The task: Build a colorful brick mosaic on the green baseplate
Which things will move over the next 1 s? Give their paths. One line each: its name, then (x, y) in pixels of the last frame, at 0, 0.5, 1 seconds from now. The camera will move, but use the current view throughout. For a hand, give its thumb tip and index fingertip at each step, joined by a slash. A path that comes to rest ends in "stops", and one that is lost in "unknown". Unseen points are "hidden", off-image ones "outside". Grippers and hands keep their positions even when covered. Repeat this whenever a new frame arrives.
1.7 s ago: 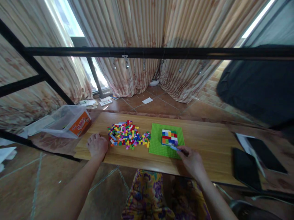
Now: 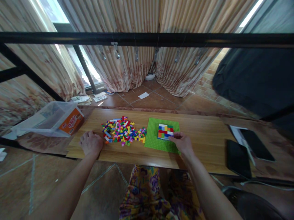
green baseplate with brick mosaic: (163, 135) (164, 135) (170, 137)
right hand: (168, 136)/(172, 135) (176, 131)/(175, 129) (183, 141)/(180, 137)

